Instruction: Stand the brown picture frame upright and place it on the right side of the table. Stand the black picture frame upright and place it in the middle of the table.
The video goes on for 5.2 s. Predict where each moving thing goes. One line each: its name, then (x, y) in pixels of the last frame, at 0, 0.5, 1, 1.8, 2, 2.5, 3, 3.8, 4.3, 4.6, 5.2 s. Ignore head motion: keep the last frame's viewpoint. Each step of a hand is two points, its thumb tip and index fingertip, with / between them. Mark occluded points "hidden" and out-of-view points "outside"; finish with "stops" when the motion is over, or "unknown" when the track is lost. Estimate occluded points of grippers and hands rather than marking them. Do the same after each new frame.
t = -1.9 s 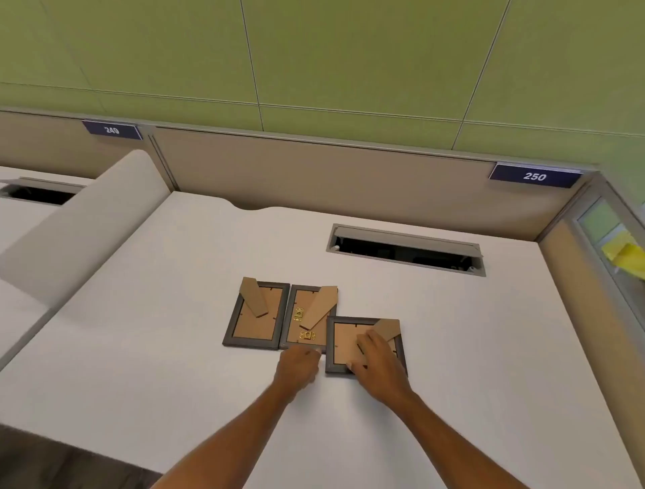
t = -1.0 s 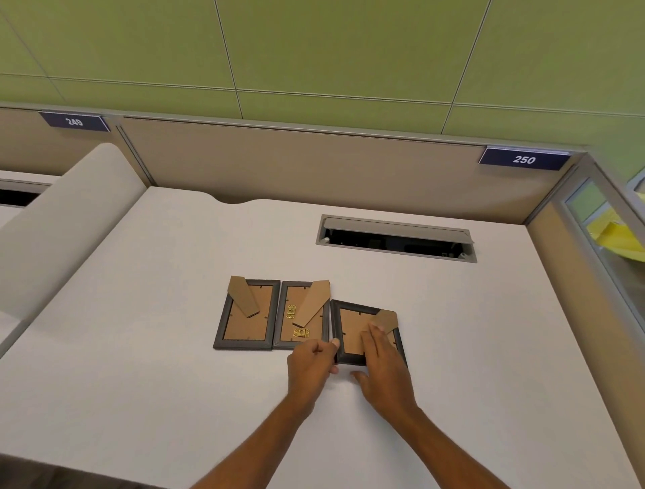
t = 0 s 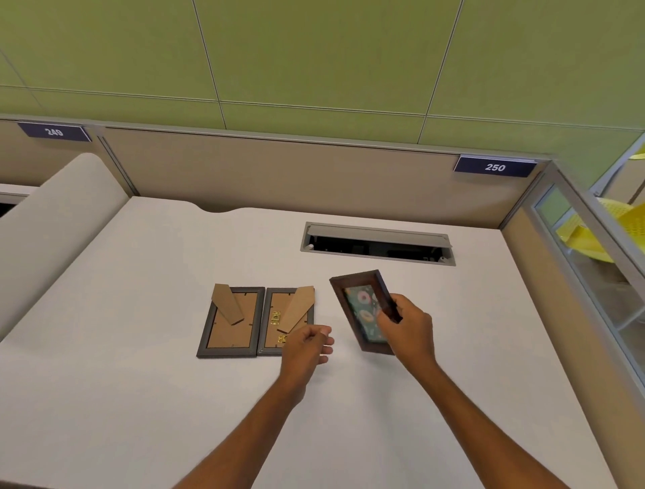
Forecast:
brown picture frame with donut print: (367, 312) (367, 325) (372, 326) (383, 310) (385, 299) (384, 295) (381, 299) stops
left hand: (326, 329)/(330, 332) (324, 319)/(332, 336) (345, 315)/(349, 331) (353, 275)/(373, 291) (354, 265)/(376, 282) (354, 266)/(372, 282) (352, 266)/(373, 281) (319, 299)/(322, 309) (271, 332)/(267, 329) (253, 345)/(259, 336) (271, 368)/(263, 336)
right hand: (380, 312)/(382, 302) (380, 317)/(383, 313) (385, 316)/(386, 312) (419, 273)/(388, 287) (420, 264)/(391, 278) (412, 260)/(387, 274) (410, 267)/(387, 281) (434, 308)/(425, 312) (349, 339)/(346, 340) (320, 347)/(324, 343) (302, 350)/(308, 347)

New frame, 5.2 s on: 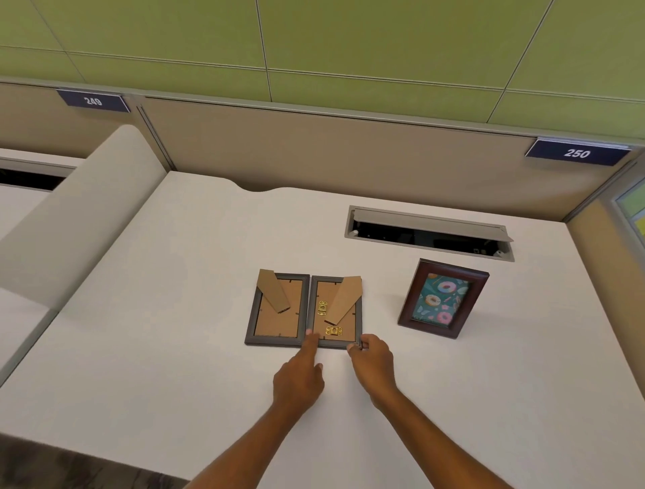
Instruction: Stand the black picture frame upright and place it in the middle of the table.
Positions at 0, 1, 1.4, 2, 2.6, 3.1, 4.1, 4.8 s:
black picture frame with flower print: (335, 312) (339, 312) (340, 312) (345, 309) (348, 303) (345, 296) (354, 310) (360, 311)
left hand: (321, 361)/(312, 327) (328, 362)/(311, 332) (323, 360)/(310, 332) (312, 330)/(311, 302) (305, 308)/(315, 296) (310, 299)/(316, 299) (322, 288)/(337, 294) (333, 281)/(346, 289)
right hand: (353, 345)/(358, 342) (363, 340)/(364, 343) (365, 333)/(368, 331) (372, 326)/(373, 327) (390, 298)/(380, 310) (378, 305)/(375, 292) (386, 311)/(380, 306) (392, 307)/(385, 298)

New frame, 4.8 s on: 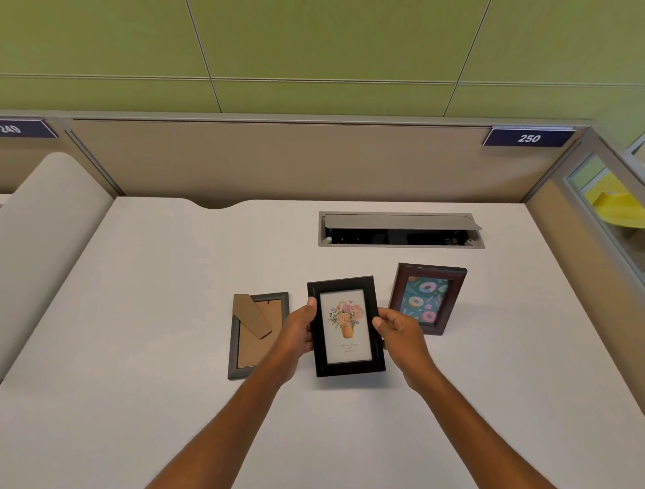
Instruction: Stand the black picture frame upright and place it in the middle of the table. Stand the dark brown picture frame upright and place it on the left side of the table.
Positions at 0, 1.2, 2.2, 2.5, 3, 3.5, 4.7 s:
black picture frame with flower print: (346, 327) (346, 292) stops
left hand: (314, 300)/(328, 305) (314, 261)/(328, 267) (315, 262)/(332, 267) (307, 270)/(322, 279) (257, 290)/(266, 298) (210, 341)/(222, 350) (222, 358)/(230, 359)
right hand: (377, 317)/(369, 308) (372, 320)/(369, 293) (368, 319)/(372, 292) (367, 324)/(379, 293) (365, 342)/(370, 319) (305, 362)/(314, 339) (294, 354)/(294, 347)

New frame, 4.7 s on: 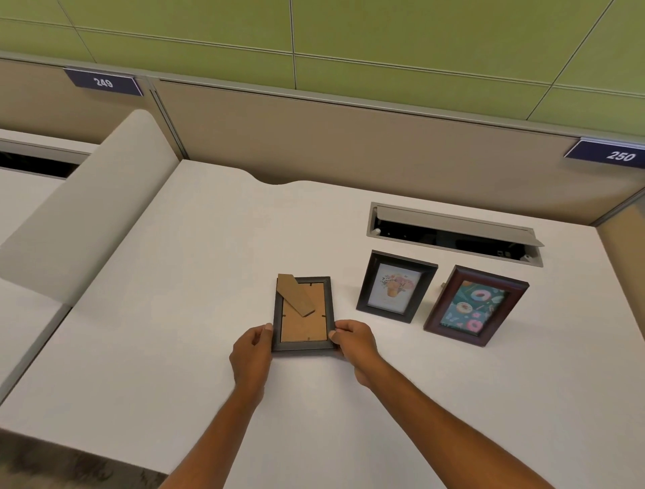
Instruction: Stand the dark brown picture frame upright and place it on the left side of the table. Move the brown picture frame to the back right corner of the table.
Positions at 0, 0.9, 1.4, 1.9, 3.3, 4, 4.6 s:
dark brown picture frame with birthday print: (303, 314) (301, 315) (299, 302) (299, 296) (303, 279) (303, 278) (299, 276)
left hand: (265, 327)/(271, 329) (273, 330)/(288, 298) (282, 312)/(287, 306) (283, 299)/(284, 288) (287, 272)/(291, 265) (287, 275)/(286, 274) (255, 312)/(266, 322)
right hand: (332, 336)/(332, 329) (334, 320)/(335, 320) (340, 286)/(337, 296) (318, 281)/(318, 285) (333, 245)/(315, 260) (324, 261)/(333, 258) (369, 320)/(368, 308)

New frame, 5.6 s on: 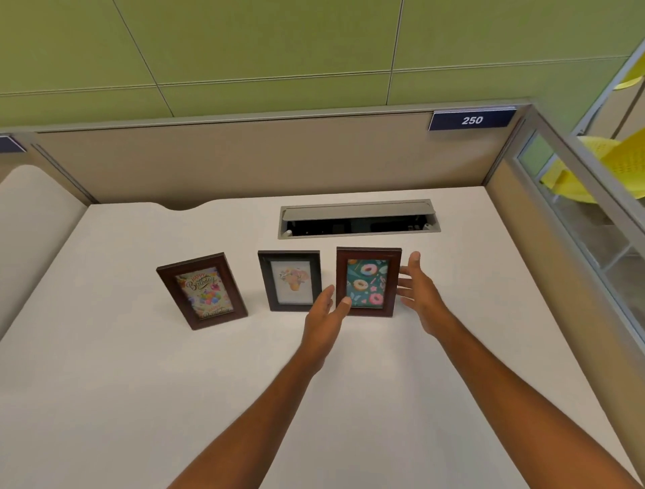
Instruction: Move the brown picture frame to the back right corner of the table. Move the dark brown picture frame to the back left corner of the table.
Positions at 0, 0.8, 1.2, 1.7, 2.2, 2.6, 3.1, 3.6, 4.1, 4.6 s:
brown picture frame with donut print: (367, 282) (382, 283) (435, 261) (475, 212) (480, 193) stops
left hand: (347, 297)/(331, 285) (361, 297)/(350, 278) (417, 269)/(405, 251) (467, 214)/(454, 201) (473, 192)/(464, 179) (473, 187)/(461, 176) (475, 188)/(453, 172) (455, 230)/(445, 211) (393, 285)/(398, 278) (266, 336)/(277, 331)
right hand: (412, 256)/(394, 272) (426, 255)/(398, 265) (488, 234)/(455, 244) (538, 176)/(498, 190) (539, 157)/(506, 164) (539, 162)/(506, 170) (535, 171)/(511, 178) (480, 227)/(469, 238) (416, 254)/(410, 262) (321, 296)/(315, 309)

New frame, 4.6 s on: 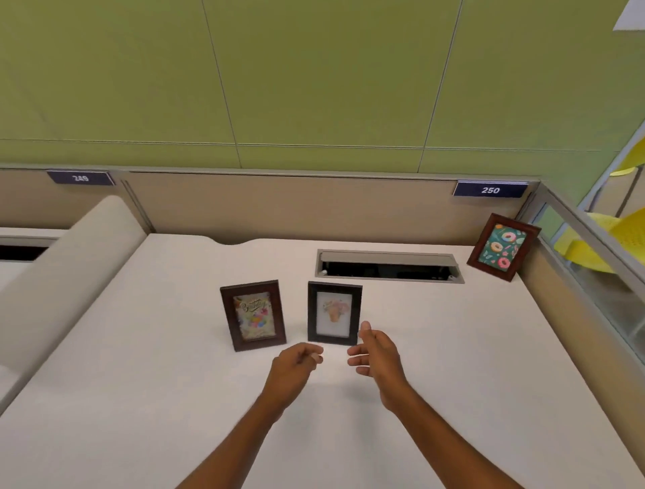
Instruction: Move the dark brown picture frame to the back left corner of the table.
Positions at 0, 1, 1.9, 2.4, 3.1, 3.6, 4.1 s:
dark brown picture frame with birthday print: (254, 316) (254, 316) (218, 289) (163, 245) (147, 229) stops
left hand: (315, 356)/(324, 353) (231, 294)/(221, 307) (176, 259)/(202, 272) (118, 219)/(151, 231) (106, 207)/(127, 208) (106, 211)/(130, 219) (106, 249)/(129, 263)
right hand: (366, 324)/(358, 337) (272, 277)/(268, 294) (227, 247)/(218, 265) (171, 210)/(162, 225) (158, 197)/(150, 212) (157, 200)/(150, 217) (169, 210)/(176, 221)

